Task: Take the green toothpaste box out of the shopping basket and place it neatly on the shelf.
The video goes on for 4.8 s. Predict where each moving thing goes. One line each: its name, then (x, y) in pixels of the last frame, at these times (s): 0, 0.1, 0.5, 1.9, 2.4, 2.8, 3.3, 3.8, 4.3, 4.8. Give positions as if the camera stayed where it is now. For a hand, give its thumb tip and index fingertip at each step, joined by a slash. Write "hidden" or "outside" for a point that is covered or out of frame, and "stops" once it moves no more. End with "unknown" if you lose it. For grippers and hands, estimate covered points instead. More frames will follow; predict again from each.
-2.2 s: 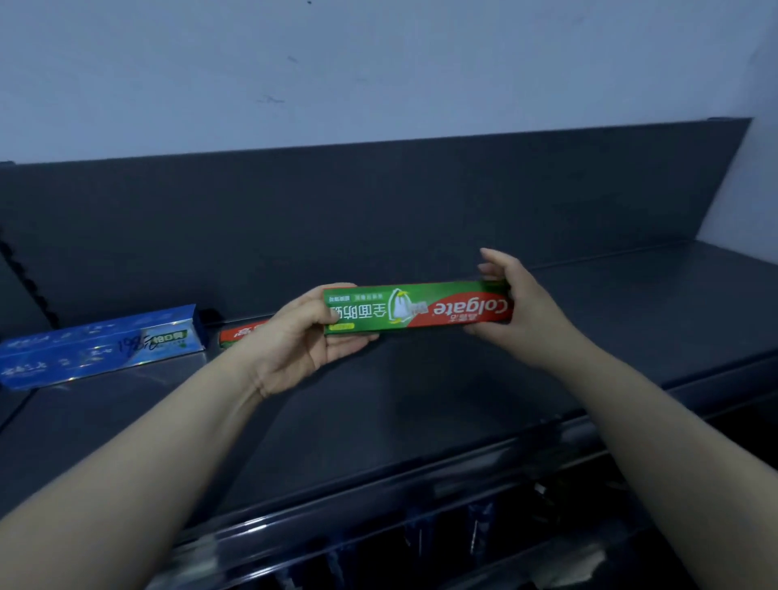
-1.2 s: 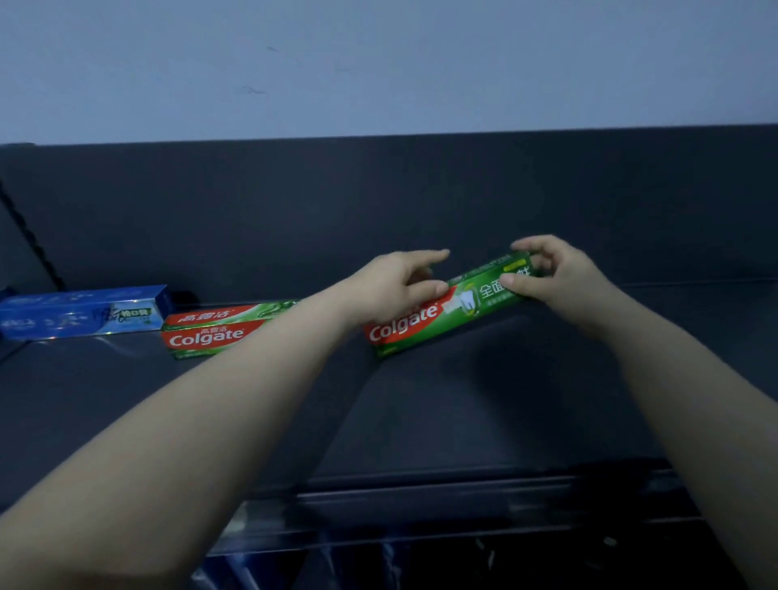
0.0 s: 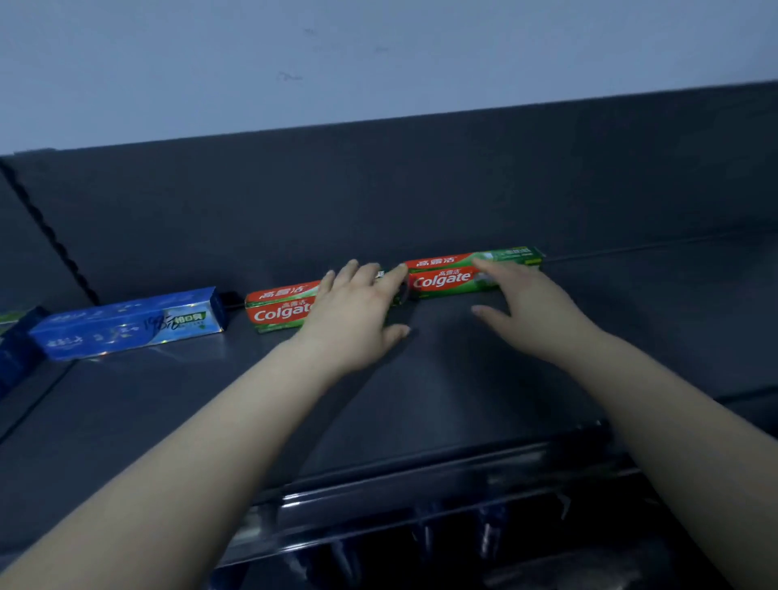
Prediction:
left hand: (410, 323)/(405, 255) (439, 362)/(436, 284) outside/(703, 532) unknown
right hand: (472, 308)/(473, 256) (478, 337)/(486, 285) outside unknown

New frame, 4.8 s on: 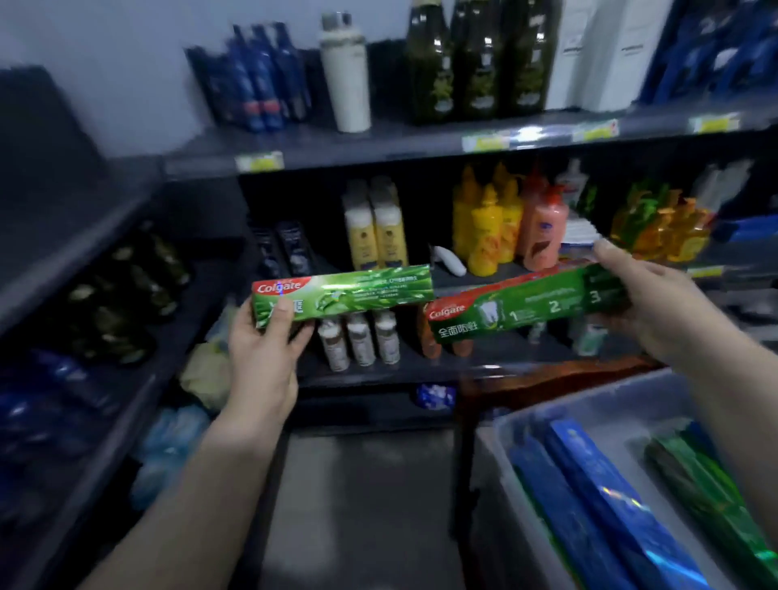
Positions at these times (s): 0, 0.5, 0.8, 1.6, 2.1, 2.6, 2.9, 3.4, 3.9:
green Colgate icy mint box: (343, 294) outside outside outside outside outside outside outside outside
green and red Colgate box with tooth shield: (525, 302) (147, 231) outside outside outside outside outside outside outside
left hand: (284, 302)/(282, 290) outside outside outside outside outside outside outside outside
right hand: (595, 242)/(590, 266) (209, 162)/(218, 193) (12, 177)/(24, 204) outside outside outside outside outside outside

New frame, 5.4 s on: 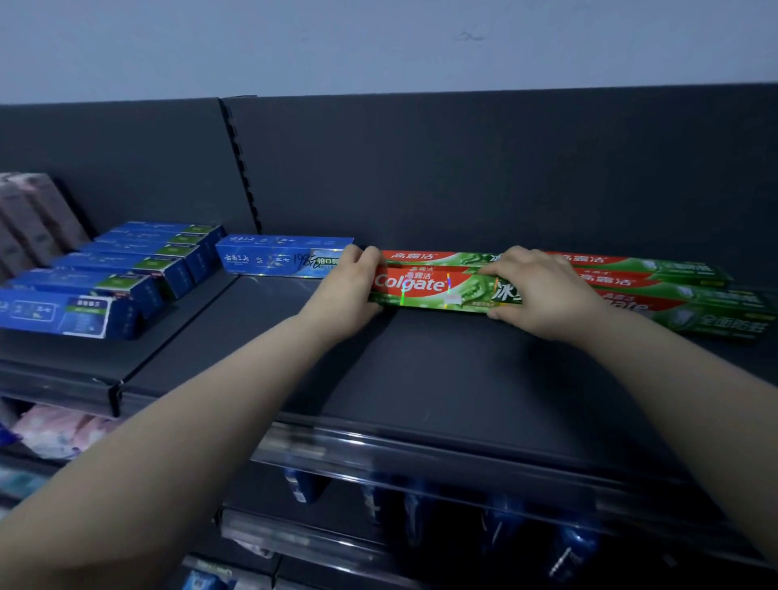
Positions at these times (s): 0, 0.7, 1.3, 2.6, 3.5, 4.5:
green Colgate icy mint box: (445, 288) (406, 291) stops
left hand: (387, 305)/(382, 267) (525, 349)/(530, 258) unknown
right hand: (485, 310)/(476, 265) (622, 373)/(650, 305) unknown

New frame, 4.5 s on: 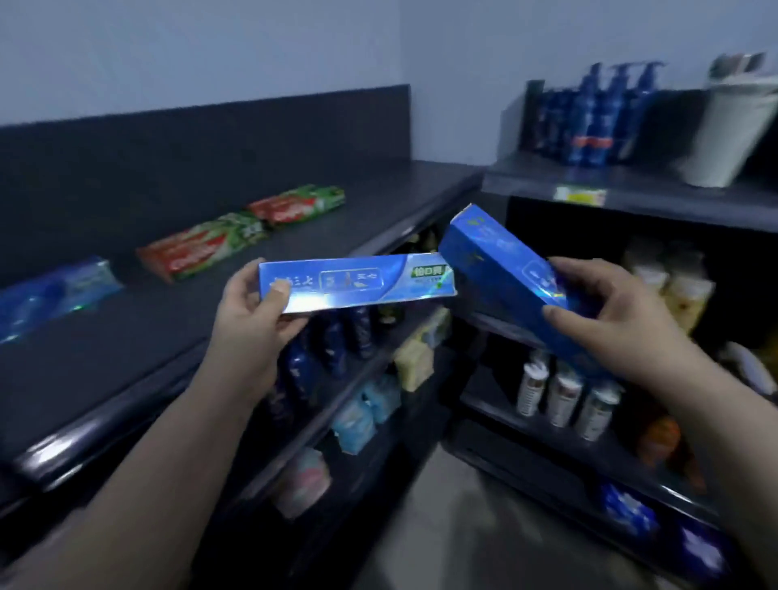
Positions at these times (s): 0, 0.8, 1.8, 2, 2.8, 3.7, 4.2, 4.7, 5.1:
blue toothpaste box: (357, 281) (154, 265) (200, 235) (200, 235) (93, 297) (12, 316) stops
blue toothpaste box: (529, 292) (249, 264) (249, 247) (231, 200) (213, 217) (79, 313) stops
left hand: (281, 281)/(271, 265) (96, 291)/(55, 278) (200, 272)/(190, 259) (207, 244)/(204, 237) (47, 316)/(10, 296) (103, 287)/(95, 257) (404, 341)/(395, 304) outside outside
right hand: (537, 314)/(543, 269) (280, 278)/(255, 256) (281, 249)/(258, 216) (253, 198)/(251, 175) (237, 226)/(213, 211) (168, 277)/(162, 243) (453, 351)/(455, 303) outside outside

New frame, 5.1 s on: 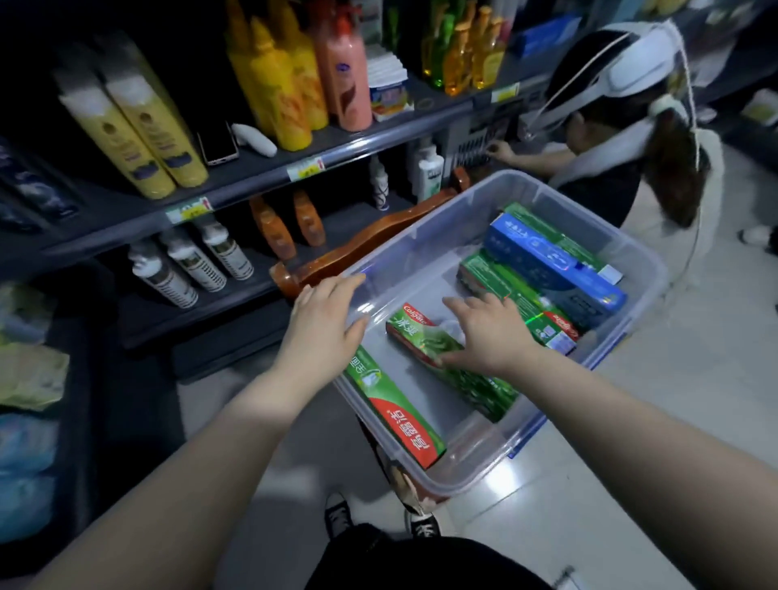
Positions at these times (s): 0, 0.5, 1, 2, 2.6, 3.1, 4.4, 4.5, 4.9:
green Colgate icy mint box: (451, 361) (422, 303) (261, 278) outside hidden hidden outside outside outside
green and red Colgate box with tooth shield: (391, 406) (391, 406) (387, 398) outside hidden hidden hidden hidden hidden
left hand: (361, 320)/(359, 278) (391, 285)/(370, 254) (204, 286)/(197, 284) outside unknown
right hand: (436, 358)/(445, 300) (449, 323)/(442, 287) (365, 390)/(364, 317) outside outside outside unknown

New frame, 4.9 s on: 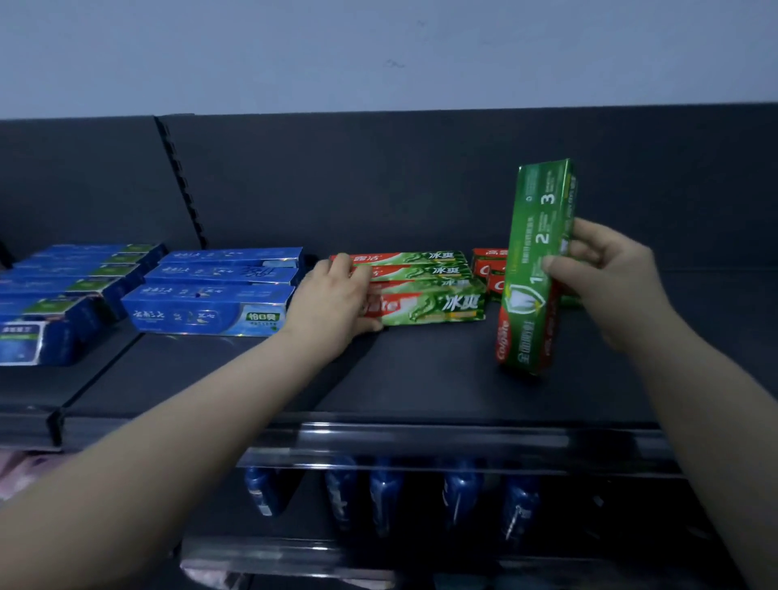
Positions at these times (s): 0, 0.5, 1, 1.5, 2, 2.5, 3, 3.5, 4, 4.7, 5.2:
green and red Colgate box with tooth shield: (535, 268) (597, 291) (602, 324) (600, 332) (669, 276) (603, 306) (579, 347) hidden hidden hidden hidden
left hand: (387, 316)/(360, 273) (522, 325)/(520, 314) (513, 304)/(519, 294) (500, 300)/(514, 300) (576, 338)/(564, 311) (496, 297)/(496, 278) outside unknown
right hand: (543, 262)/(546, 219) (601, 288)/(607, 263) (632, 334)/(652, 274) (645, 374)/(649, 298) (654, 259)/(654, 233) (554, 310)/(535, 264) outside unknown

